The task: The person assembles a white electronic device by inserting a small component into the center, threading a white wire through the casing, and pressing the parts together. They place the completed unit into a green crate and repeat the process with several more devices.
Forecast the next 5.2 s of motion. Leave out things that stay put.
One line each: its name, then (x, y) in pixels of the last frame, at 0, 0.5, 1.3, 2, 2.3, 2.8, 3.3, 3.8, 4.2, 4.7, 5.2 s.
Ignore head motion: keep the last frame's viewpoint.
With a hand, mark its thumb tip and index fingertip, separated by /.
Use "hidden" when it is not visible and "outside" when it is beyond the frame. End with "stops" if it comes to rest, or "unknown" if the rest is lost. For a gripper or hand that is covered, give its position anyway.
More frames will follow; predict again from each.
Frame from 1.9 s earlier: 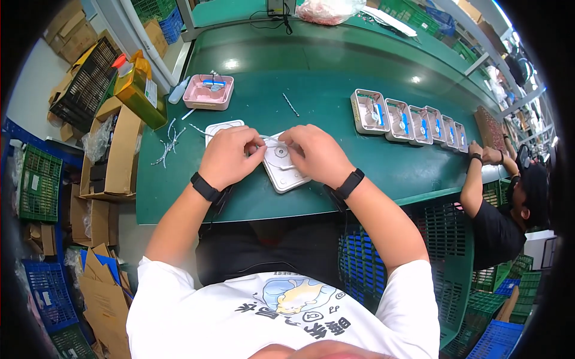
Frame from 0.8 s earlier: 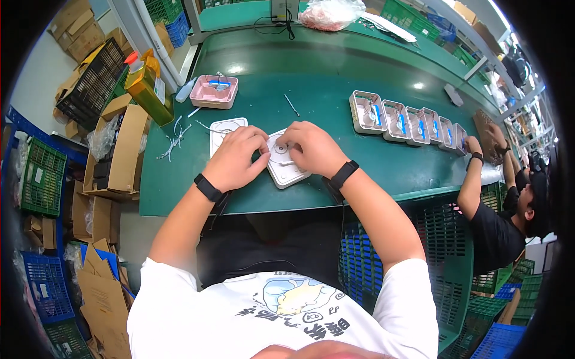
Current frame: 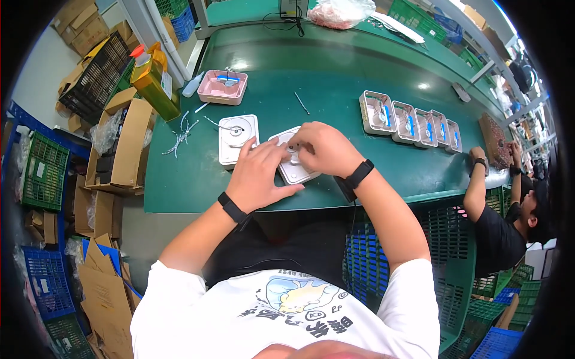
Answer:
white square device casing: (294, 156) (293, 157) (291, 158) (285, 160) (284, 171) (285, 172) (283, 172) (278, 164) (350, 120) (359, 115) (359, 115)
white square device casing: (238, 140) (238, 140) (238, 140) (238, 140) (238, 140) (238, 140) (238, 140) (238, 140) (238, 140) (286, 150) (285, 145)
left hand: (296, 182)/(287, 158) (283, 184)/(282, 141) (284, 183)/(288, 155) (282, 177)/(288, 152) (283, 173)/(283, 168) (290, 172)/(285, 165) (291, 176)/(285, 151) (274, 131)/(290, 136) (225, 138)/(208, 115) (271, 132)/(267, 104) (262, 113)/(278, 112)
right hand: (304, 150)/(295, 146) (298, 160)/(302, 156) (297, 155)/(301, 146) (301, 153)/(307, 146) (303, 164)/(309, 162) (304, 165)/(311, 163) (304, 163)/(310, 162) (283, 179)/(278, 133) (334, 115)/(365, 102) (295, 142)/(298, 124) (292, 149)/(292, 138)

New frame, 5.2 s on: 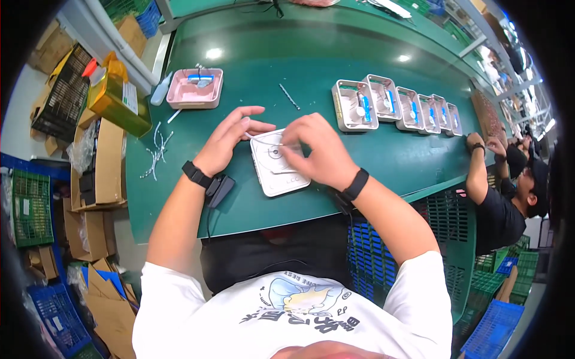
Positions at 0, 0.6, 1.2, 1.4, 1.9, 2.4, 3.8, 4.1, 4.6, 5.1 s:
white square device casing: (280, 162) (277, 166) (276, 167) (275, 165) (275, 166) (278, 167) (279, 175) stops
left hand: (246, 117)/(262, 111) (260, 124)/(272, 126) (266, 131)/(271, 127) (271, 136)/(272, 127) (272, 142)/(272, 128) (279, 145)/(278, 136) (278, 196)/(266, 176) (281, 206)/(259, 156) (278, 202)/(260, 153) (273, 206)/(272, 170)
right hand: (285, 154)/(284, 141) (291, 157)/(292, 149) (290, 158)/(289, 150) (291, 158)/(290, 150) (289, 156)/(287, 143) (285, 150)/(286, 134) (288, 155)/(274, 151) (286, 162)/(277, 157) (279, 170)/(280, 161) (283, 167)/(281, 157)

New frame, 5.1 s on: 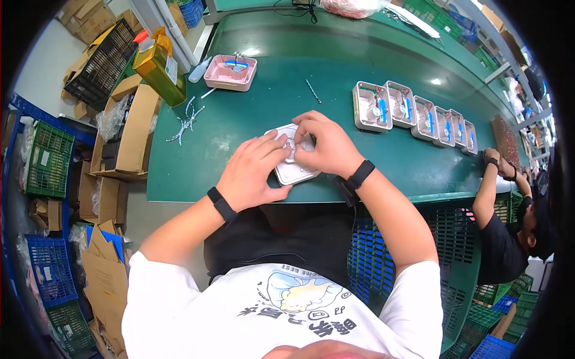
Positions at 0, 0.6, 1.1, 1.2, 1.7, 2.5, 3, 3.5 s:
white square device casing: (293, 154) (294, 156) (294, 156) (295, 154) (282, 161) (278, 165) (278, 165) (274, 164)
left hand: (284, 186)/(289, 150) (285, 185)/(291, 145) (288, 183)/(293, 149) (282, 180)/(286, 149) (281, 167)/(280, 163) (282, 162)/(281, 150) (276, 188)/(272, 148) (244, 131)/(270, 140)
right hand: (299, 151)/(299, 142) (302, 151)/(303, 143) (301, 148)/(300, 140) (303, 149)/(303, 141) (296, 164)/(311, 162) (297, 165)/(311, 163) (288, 161)/(309, 161) (283, 180)/(266, 140)

